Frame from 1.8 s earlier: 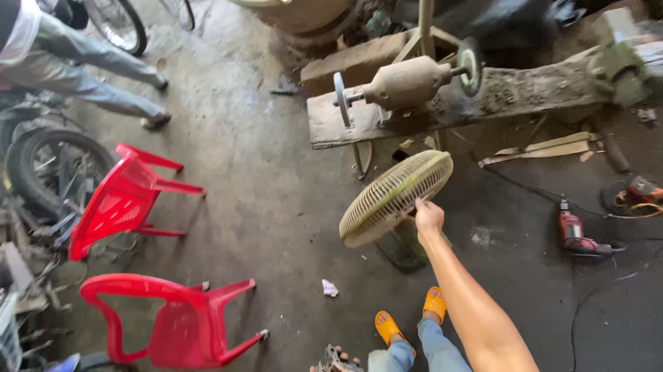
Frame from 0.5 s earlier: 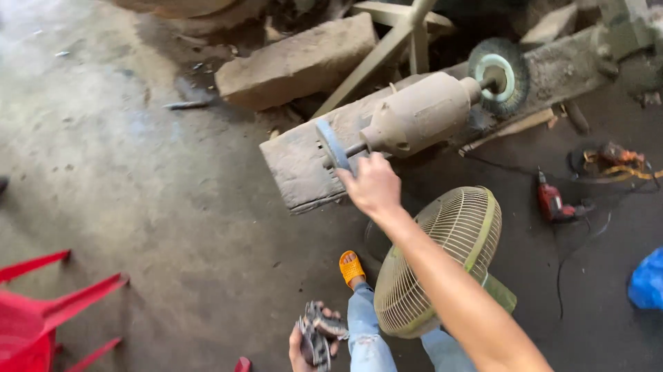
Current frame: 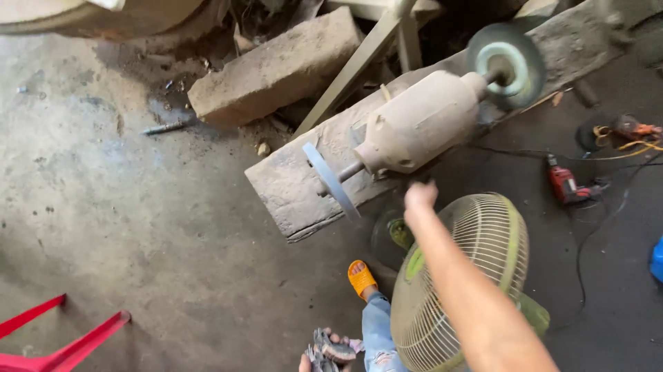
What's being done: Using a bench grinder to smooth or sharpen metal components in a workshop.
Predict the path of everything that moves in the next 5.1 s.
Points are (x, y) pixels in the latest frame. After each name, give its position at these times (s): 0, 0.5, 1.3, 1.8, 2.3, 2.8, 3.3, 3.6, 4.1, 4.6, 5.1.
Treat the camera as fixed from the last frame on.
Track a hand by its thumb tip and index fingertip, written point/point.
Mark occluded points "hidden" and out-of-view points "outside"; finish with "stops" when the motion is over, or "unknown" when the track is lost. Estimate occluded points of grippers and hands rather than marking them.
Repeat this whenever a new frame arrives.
bunch of curved metal clutch shoes: (330, 351) (335, 314) outside (332, 321) (308, 174) (287, 181) stops
curved metal clutch shoe: hidden hidden outside (390, 371) (373, 356) (367, 298) (378, 238) (379, 224) (386, 219) (390, 216) (394, 214)
left hand: (301, 334)/(325, 313) (313, 304)/(342, 281) outside (327, 310)/(333, 282) (334, 182)/(299, 155) (315, 252)/(316, 245) (365, 244)/(367, 235) (358, 233)/(361, 227) (366, 225)/(369, 223) (371, 219)/(373, 218) (375, 221)/(377, 220)
right hand: (429, 176)/(427, 178) (443, 179)/(447, 173) outside outside/(392, 360) (381, 368)/(381, 356) (375, 295)/(369, 285) (383, 240)/(387, 234) (384, 225)/(389, 217) (387, 221)/(393, 211) (388, 215)/(394, 208) (398, 211)/(402, 204)

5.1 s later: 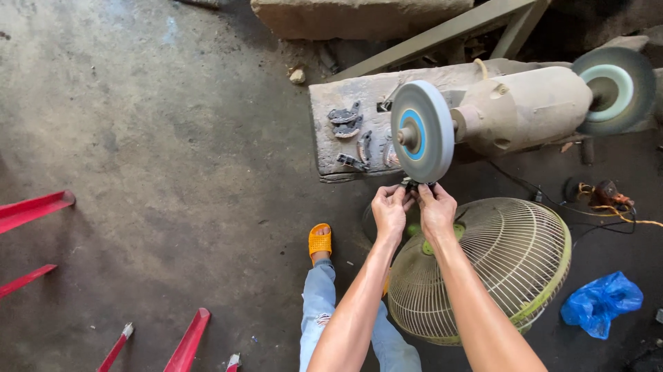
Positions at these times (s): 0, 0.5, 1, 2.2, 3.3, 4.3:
curved metal clutch shoe: (417, 185) (425, 186) (423, 187) (411, 197) (418, 184) (408, 180)
left hand: (402, 188)/(401, 187) (411, 188)/(408, 187) (414, 191)/(410, 190) (414, 200)/(403, 191) (418, 184)/(416, 180) (411, 182)/(410, 177)
right hand: (420, 183)/(423, 178) (430, 184)/(431, 179) (428, 181)/(428, 178) (423, 207)/(426, 201) (431, 188)/(436, 183) (422, 185)/(427, 182)

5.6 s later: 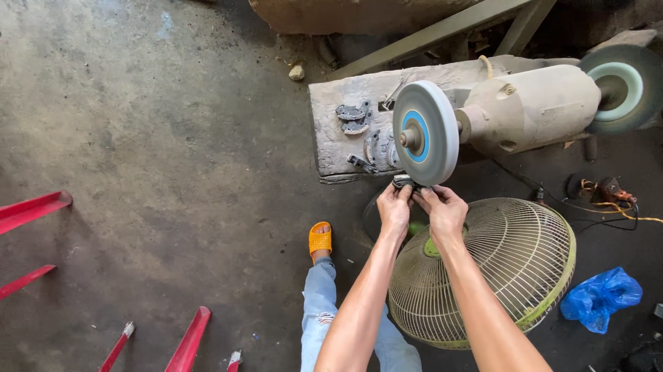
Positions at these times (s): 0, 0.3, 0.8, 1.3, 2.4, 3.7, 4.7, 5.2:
curved metal clutch shoe: (408, 183) (417, 187) (414, 184) (416, 185) (424, 188) (385, 202) hidden hidden
curved metal clutch shoe: (392, 154) (392, 154) (392, 154) (392, 154) (392, 154) (392, 154) (397, 182) (410, 210)
left hand: (411, 186)/(409, 182) (418, 187)/(416, 182) (418, 186)/(415, 180) (417, 186)/(415, 181) (423, 189)/(419, 183) (385, 204)/(375, 188) (356, 219)/(347, 200) (398, 203)/(394, 203)
right hand: (423, 189)/(428, 186) (430, 192)/(435, 187) (431, 188)/(436, 185) (431, 189)/(435, 186) (436, 189)/(443, 185) (392, 212)/(398, 204) (391, 190)/(394, 189) (402, 212)/(404, 205)

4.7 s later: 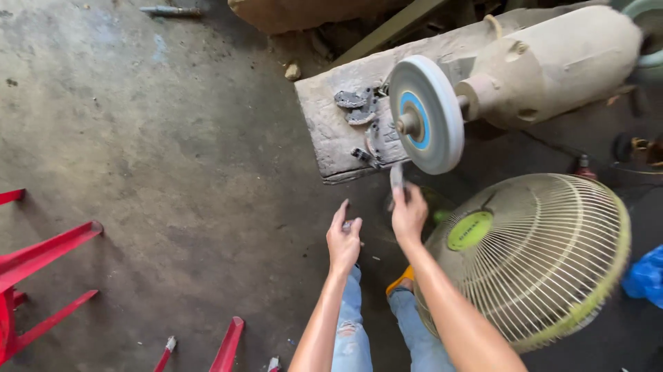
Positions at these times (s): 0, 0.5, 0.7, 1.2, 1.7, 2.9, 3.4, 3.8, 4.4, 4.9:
curved metal clutch shoe: (397, 180) (409, 209) (414, 199) (404, 184) (419, 182) (424, 183) (430, 182) (424, 183) (421, 182) (424, 221)
left hand: (360, 223)/(349, 203) (404, 202)/(401, 202) (407, 199)/(397, 193) (395, 186)/(393, 184) (404, 180)/(402, 178) (410, 181)/(408, 179) (417, 182)/(415, 179) (411, 184)/(409, 180) (415, 190)/(413, 188) (383, 220)/(385, 214)
right hand: (398, 188)/(401, 186) (409, 211)/(412, 203) (413, 196)/(416, 192) (411, 180)/(417, 172) (421, 176)/(429, 169) (430, 177)/(435, 172) (438, 177)/(443, 173) (429, 176)/(434, 170) (431, 174)/(433, 172) (420, 217)/(428, 212)

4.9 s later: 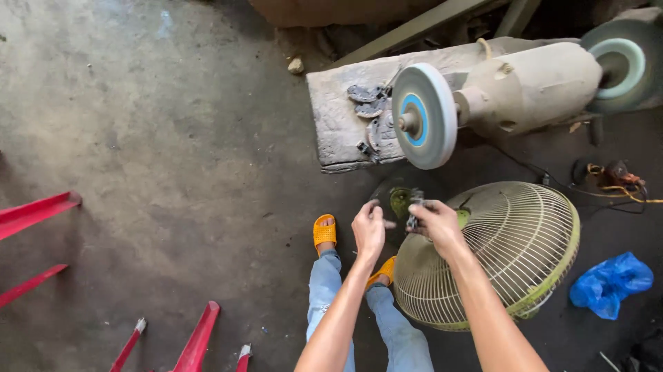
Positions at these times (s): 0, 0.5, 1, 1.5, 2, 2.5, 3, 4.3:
curved metal clutch shoe: (415, 210) (411, 184) (405, 172) (411, 173) (417, 176) (424, 177) (421, 174) (325, 221)
curved metal clutch shoe: (368, 152) (368, 152) (368, 152) (368, 152) (368, 152) (368, 152) (368, 152) (380, 168)
left hand: (379, 207)/(380, 202) (409, 185)/(403, 180) (405, 174)/(402, 170) (409, 174)/(408, 171) (418, 174)/(417, 173) (424, 176)/(422, 175) (422, 174)/(420, 171) (330, 203)/(328, 205)
right hand: (410, 207)/(417, 204) (423, 193)/(428, 185) (419, 175)/(421, 172) (425, 176)/(428, 174) (429, 181)/(434, 177) (434, 181)/(441, 177) (433, 177)/(440, 173) (382, 177)/(387, 178)

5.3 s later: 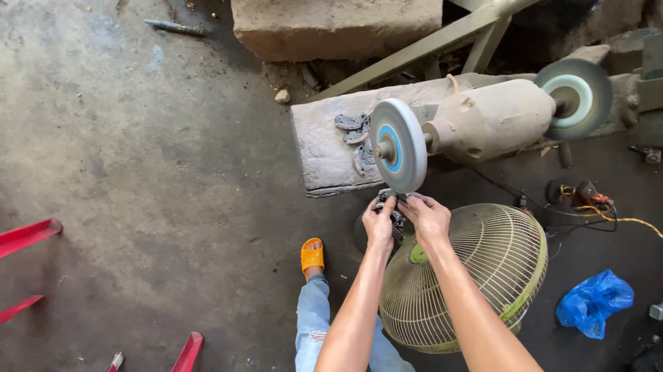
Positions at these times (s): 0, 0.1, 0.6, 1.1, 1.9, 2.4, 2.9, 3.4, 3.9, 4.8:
curved metal clutch shoe: (395, 219) (396, 220) (398, 219) (400, 220) (403, 219) (393, 217) (402, 217) (400, 217) (406, 221) (375, 231)
left hand: (395, 197)/(385, 194) (391, 198)/(384, 196) (392, 195)/(387, 193) (401, 196)/(395, 192) (407, 195)/(400, 190) (392, 193)/(386, 190) (405, 195)/(398, 190) (397, 196)/(391, 193) (400, 197)/(391, 193) (386, 214)/(377, 207)
right hand: (408, 198)/(410, 194) (408, 195)/(411, 193) (407, 197)/(411, 194) (411, 199)/(415, 196) (418, 199)/(422, 198) (406, 196)/(411, 193) (415, 199)/(421, 196) (410, 193)/(417, 190) (412, 193)/(422, 190) (395, 209)/(400, 203)

